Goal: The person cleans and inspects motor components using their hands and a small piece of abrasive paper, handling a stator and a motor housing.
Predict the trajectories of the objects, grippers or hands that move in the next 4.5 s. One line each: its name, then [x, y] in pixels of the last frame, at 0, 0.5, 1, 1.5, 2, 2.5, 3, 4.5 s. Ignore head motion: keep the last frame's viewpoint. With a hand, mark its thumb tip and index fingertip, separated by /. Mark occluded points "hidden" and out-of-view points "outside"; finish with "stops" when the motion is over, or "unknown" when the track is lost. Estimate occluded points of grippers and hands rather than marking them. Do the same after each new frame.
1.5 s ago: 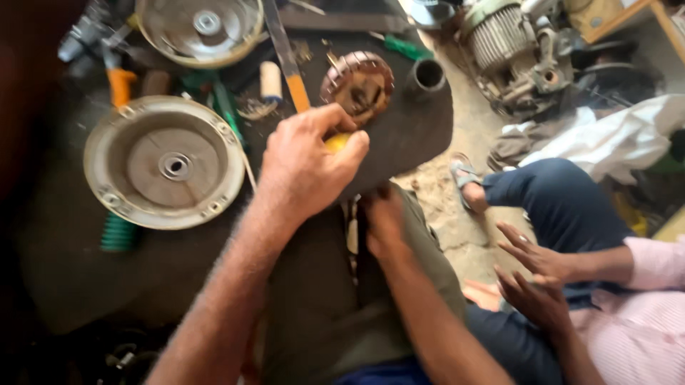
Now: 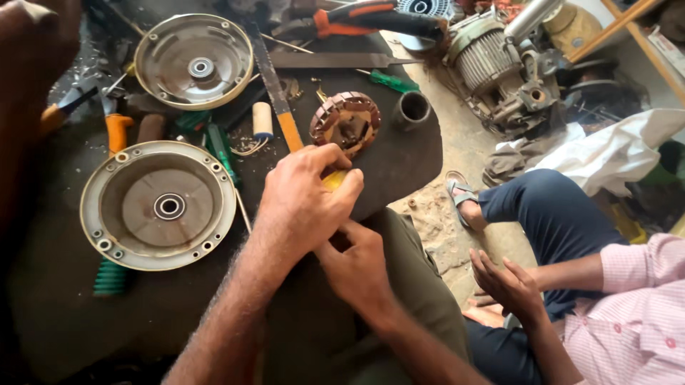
yellow-handled tool: [334, 180] [332, 178] [329, 172] [329, 175] [332, 181] [335, 176] [337, 173] [318, 198]
small dark piece of abrasive paper: [339, 242] [338, 239] [336, 236] hidden hidden hidden hidden [397, 250]
left hand: [355, 173]/[342, 166] [356, 172]/[344, 163] [353, 169]/[342, 162] [351, 170]/[338, 162] [356, 173]/[344, 167] [357, 174]/[345, 168] [357, 173]/[347, 166] [346, 191]/[335, 175]
right hand: [310, 225]/[316, 215] [312, 226]/[318, 214] [313, 232]/[320, 224] [312, 233]/[315, 222] [316, 228]/[321, 216] [316, 224]/[323, 212] [317, 230]/[324, 218] [406, 251]/[397, 243]

